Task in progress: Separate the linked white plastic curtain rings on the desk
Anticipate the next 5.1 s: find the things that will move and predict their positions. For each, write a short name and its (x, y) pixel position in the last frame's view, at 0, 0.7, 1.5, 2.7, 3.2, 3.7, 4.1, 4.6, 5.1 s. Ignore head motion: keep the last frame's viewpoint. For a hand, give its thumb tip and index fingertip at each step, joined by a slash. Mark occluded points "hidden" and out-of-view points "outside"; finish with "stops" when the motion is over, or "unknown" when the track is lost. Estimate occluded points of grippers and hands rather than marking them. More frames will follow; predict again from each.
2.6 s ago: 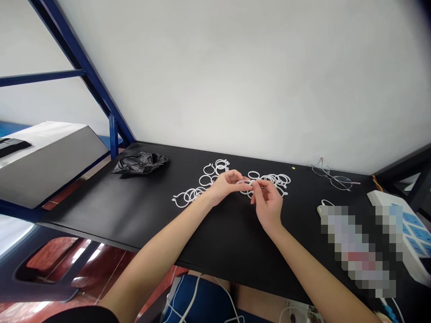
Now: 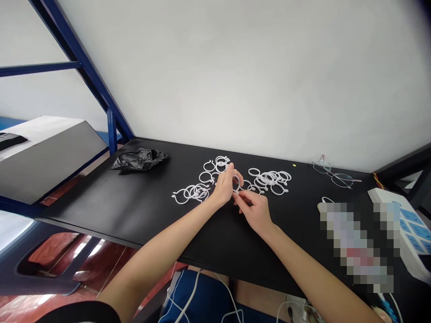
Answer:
white plastic curtain ring: (234, 184) (234, 185) (234, 186) (235, 185) (236, 185) (238, 182) (242, 179) (251, 174) (243, 191)
left hand: (232, 163)/(242, 186) (236, 166)/(242, 189) (236, 167)/(242, 189) (236, 168)/(242, 189) (236, 166)/(243, 189) (234, 163)/(245, 184) (237, 163)/(245, 182) (235, 167)/(241, 171) (239, 170)/(245, 175)
right hand: (234, 194)/(234, 202) (234, 196)/(238, 209) (234, 198)/(241, 209) (234, 197)/(239, 209) (237, 194)/(239, 207) (240, 190)/(239, 203) (241, 189)/(239, 203) (254, 180)/(246, 183) (258, 181)/(253, 179)

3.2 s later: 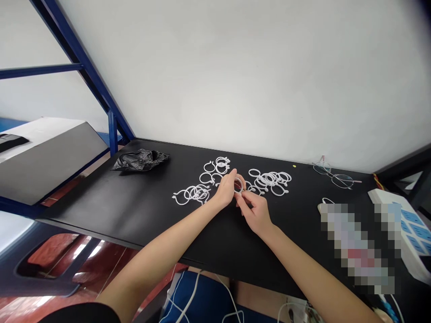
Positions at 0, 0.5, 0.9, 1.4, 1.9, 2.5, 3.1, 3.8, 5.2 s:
white plastic curtain ring: (237, 186) (239, 184) (242, 180) (252, 176) (244, 192) stops
white plastic curtain ring: hidden hidden hidden hidden hidden hidden hidden (225, 167) (238, 180)
left hand: (236, 167)/(244, 190) (234, 164)/(245, 184) (238, 164)/(246, 183) (235, 168)/(242, 172) (239, 171)/(245, 176) (236, 173)/(243, 173) (231, 164)/(228, 158) (235, 170)/(230, 162) (234, 179)/(240, 170)
right hand: (237, 195)/(239, 208) (241, 191)/(239, 204) (241, 190)/(240, 204) (255, 181)/(246, 183) (259, 182)/(254, 180) (248, 190)/(243, 191) (243, 191)/(236, 192) (243, 191)/(235, 191) (248, 185)/(248, 181)

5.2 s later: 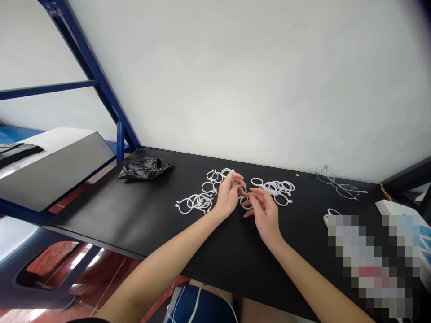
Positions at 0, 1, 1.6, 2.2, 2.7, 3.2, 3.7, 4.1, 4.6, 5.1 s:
white plastic curtain ring: (241, 189) (252, 196) (254, 192) (251, 200) (252, 198) (253, 202) (255, 203) (255, 199) stops
left hand: (237, 188)/(242, 180) (250, 190)/(260, 188) (244, 180)/(249, 181) (251, 182)/(259, 203) (254, 184)/(261, 204) (254, 185)/(264, 205) (255, 198)/(253, 215) (252, 197)/(252, 212) (252, 197)/(245, 211) (251, 197)/(245, 211)
right hand: (250, 195)/(250, 191) (245, 197)/(254, 186) (252, 193)/(253, 188) (248, 197)/(245, 196) (250, 196)/(248, 199) (249, 200)/(247, 202) (250, 201)/(254, 206) (251, 201)/(261, 218) (251, 203)/(257, 220) (251, 203)/(256, 221)

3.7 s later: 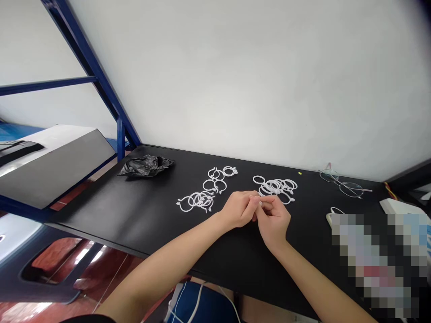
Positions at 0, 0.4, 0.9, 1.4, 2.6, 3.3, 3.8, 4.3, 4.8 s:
white plastic curtain ring: (258, 202) (257, 198) (257, 196) (256, 196) (257, 196) (263, 187) (259, 185) (258, 188) (249, 190)
white plastic curtain ring: (228, 170) (228, 170) (228, 170) (228, 170) (228, 170) (229, 171) (231, 171) (237, 171) (237, 175)
white plastic curtain ring: (231, 170) (231, 170) (231, 170) (231, 170) (231, 170) (231, 172) (233, 171) (239, 171) (239, 175)
left hand: (258, 197)/(255, 214) (255, 196)/(254, 210) (255, 195)/(247, 209) (254, 196)/(247, 209) (256, 197)/(249, 210) (238, 173)/(236, 168) (239, 176)/(240, 173) (234, 180)/(237, 174) (238, 183)/(241, 179)
right hand: (252, 199)/(256, 204) (253, 200)/(264, 216) (254, 202)/(259, 219) (254, 202)/(259, 220) (254, 202)/(259, 220) (264, 186)/(264, 192) (258, 186)/(256, 186) (256, 190)/(255, 186) (256, 195)/(255, 186)

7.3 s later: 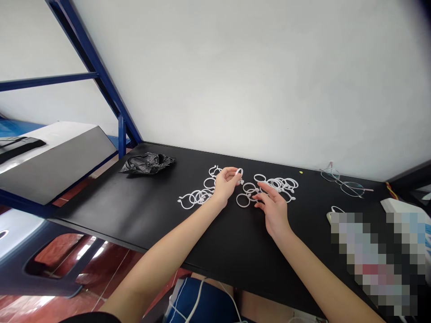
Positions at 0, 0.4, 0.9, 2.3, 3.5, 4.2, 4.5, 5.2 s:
white plastic curtain ring: (239, 174) (238, 171) (241, 178) (246, 184) (248, 190) (249, 196) (250, 195) (252, 193)
left hand: (243, 174)/(239, 172) (238, 167)/(239, 169) (236, 164)/(241, 172) (245, 190)/(246, 175) (251, 189)/(257, 178) (248, 185)/(255, 178) (255, 180)/(261, 192) (251, 185)/(254, 199)
right hand: (257, 192)/(258, 184) (257, 193)/(258, 184) (257, 192)/(259, 184) (248, 192)/(249, 187) (249, 193)/(249, 194) (252, 192)/(251, 195) (253, 193)/(251, 195) (252, 196)/(252, 195)

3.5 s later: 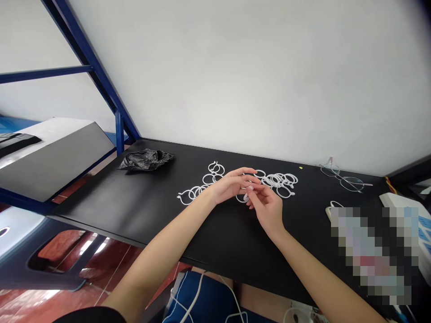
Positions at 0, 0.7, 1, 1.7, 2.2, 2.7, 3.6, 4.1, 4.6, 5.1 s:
left hand: (250, 184)/(257, 174) (247, 180)/(255, 173) (255, 176)/(260, 187) (251, 180)/(253, 195) (248, 183)/(254, 193) (249, 183)/(255, 193) (234, 182)/(245, 177) (232, 182)/(242, 180) (234, 179)/(243, 176) (239, 175)/(246, 169)
right hand: (248, 188)/(248, 189) (251, 187)/(251, 191) (252, 189)/(251, 190) (252, 192)/(251, 191) (252, 195)/(250, 195) (252, 196)/(250, 195) (256, 187)/(256, 178) stops

